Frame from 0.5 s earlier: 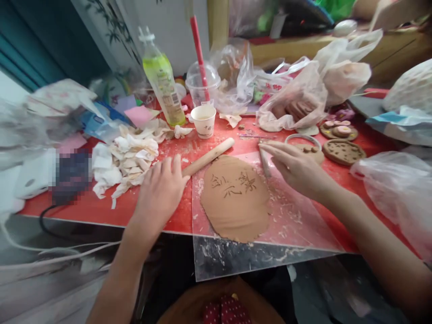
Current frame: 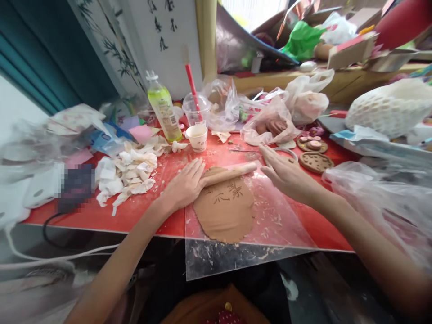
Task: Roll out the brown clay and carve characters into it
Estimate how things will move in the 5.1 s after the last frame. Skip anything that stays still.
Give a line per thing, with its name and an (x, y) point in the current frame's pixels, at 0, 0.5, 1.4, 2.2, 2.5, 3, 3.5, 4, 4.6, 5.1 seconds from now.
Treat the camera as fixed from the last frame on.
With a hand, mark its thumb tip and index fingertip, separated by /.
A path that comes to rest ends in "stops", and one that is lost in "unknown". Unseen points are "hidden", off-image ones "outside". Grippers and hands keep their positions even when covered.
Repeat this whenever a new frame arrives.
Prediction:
wooden rolling pin: (219, 177) (212, 186) (215, 181) (220, 189) (219, 190) (221, 202) (221, 207) (216, 211) (215, 210) (230, 213)
left hand: (206, 180)/(203, 166) (214, 187)/(210, 168) (211, 172)/(203, 154) (209, 196)/(203, 175) (209, 195)/(204, 174) (206, 203)/(200, 178) (208, 210)/(201, 181) (202, 210)/(197, 185) (199, 205)/(197, 183) (214, 220)/(202, 191)
right hand: (258, 163)/(256, 143) (237, 184)/(235, 161) (227, 163)/(235, 147) (234, 187)/(236, 163) (234, 188)/(238, 164) (236, 205)/(234, 170) (238, 214)/(234, 173) (240, 212)/(237, 175) (238, 202)/(236, 174) (252, 221)/(246, 182)

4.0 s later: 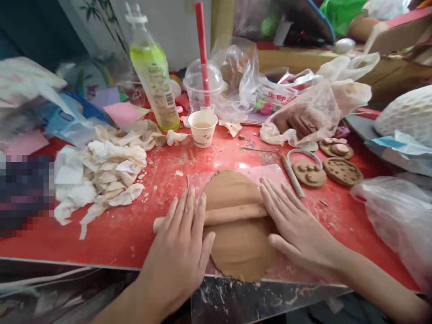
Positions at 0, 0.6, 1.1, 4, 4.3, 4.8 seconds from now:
wooden rolling pin: (217, 216) (219, 213) (228, 222) (229, 199) (230, 219) (227, 212)
left hand: (211, 233)/(203, 197) (209, 229)/(201, 192) (229, 251)/(210, 205) (213, 178)/(211, 163) (228, 199)/(220, 170) (218, 195)/(204, 169)
right hand: (261, 238)/(258, 186) (261, 227)/(253, 182) (277, 251)/(272, 199) (241, 170)/(243, 150) (258, 204)/(251, 174) (255, 198)/(254, 168)

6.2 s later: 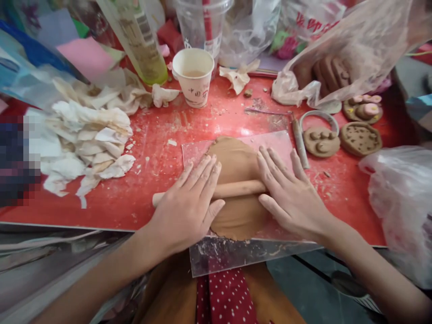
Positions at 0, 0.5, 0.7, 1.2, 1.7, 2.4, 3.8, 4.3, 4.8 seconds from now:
wooden rolling pin: (223, 191) (224, 184) (225, 149) (222, 163) (225, 173) (226, 171) (195, 128) stops
grey-handled carving knife: (299, 141) (299, 141) (299, 141) (299, 141) (299, 141) (299, 141) hidden (265, 137) (258, 154)
left hand: (220, 185)/(219, 153) (223, 193)/(221, 156) (216, 116)/(217, 66) (209, 153)/(199, 121) (211, 175)/(201, 144) (210, 175)/(206, 140) (225, 141)/(228, 142) (206, 127)/(208, 143) (168, 110)/(176, 104)
right hand: (253, 179)/(250, 143) (252, 190)/(256, 146) (237, 117)/(243, 74) (242, 147)/(247, 109) (251, 170)/(256, 132) (261, 171)/(263, 129) unknown

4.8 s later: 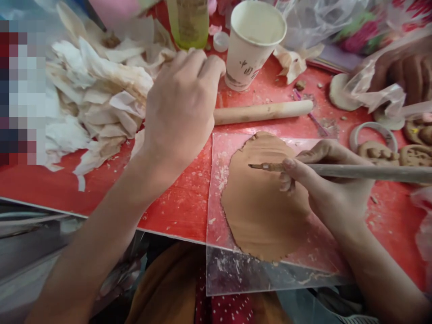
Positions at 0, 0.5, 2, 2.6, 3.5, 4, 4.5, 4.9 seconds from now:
grey-handled carving knife: (351, 167) (328, 185) (321, 204) (315, 215) (320, 208) (327, 223) (328, 201) (323, 226)
left hand: (209, 83)/(217, 78) (210, 93)/(216, 88) (217, 96)/(212, 95) (215, 100)/(211, 96) (218, 101)/(208, 99) (219, 103)/(209, 103) stops

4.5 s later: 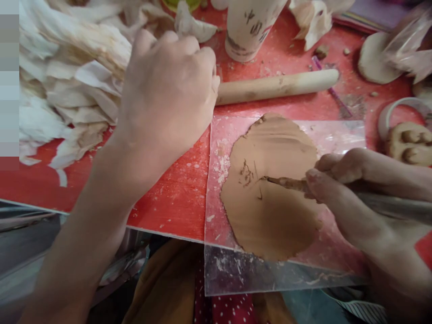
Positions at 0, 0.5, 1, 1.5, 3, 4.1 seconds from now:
grey-handled carving knife: (358, 198) (351, 232) (356, 239) (405, 192) outside (429, 239)
left hand: (220, 71)/(202, 79) (220, 76)/(202, 82) (217, 80)/(205, 83) (223, 82)/(210, 75) (283, 209)/(297, 183) (272, 190)/(268, 189)
right hand: (306, 176)/(339, 204) (293, 198)/(334, 230) (295, 200)/(339, 241) (318, 171)/(340, 186) (367, 216)/(360, 213) (361, 220)/(358, 218)

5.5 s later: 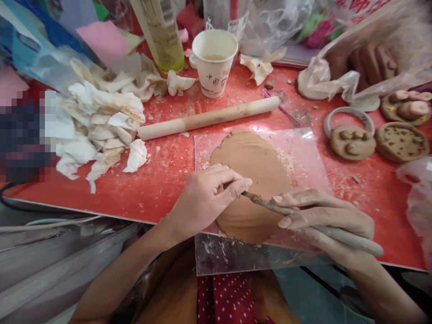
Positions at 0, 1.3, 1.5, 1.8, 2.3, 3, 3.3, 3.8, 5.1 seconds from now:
wooden rolling pin: (209, 119) (209, 119) (207, 117) (214, 129) (222, 203) (220, 162) (226, 205) (225, 202) (227, 157)
grey-handled carving knife: (314, 225) (323, 197) (324, 194) stops
left hand: (248, 180)/(243, 194) (204, 181)/(220, 174) (184, 144)/(197, 121) (182, 145)/(186, 131) (209, 228)/(205, 183) (201, 149)/(193, 114) (205, 230)/(204, 188) (207, 229)/(208, 187) (216, 152)/(211, 116)
right hand: (289, 223)/(281, 228) (298, 186)/(282, 162) (262, 136)/(252, 110) (256, 126)/(253, 117) (272, 248)/(272, 178) (259, 156)/(265, 114) (277, 246)/(275, 180) (270, 239)/(272, 173) (249, 151)/(257, 109)

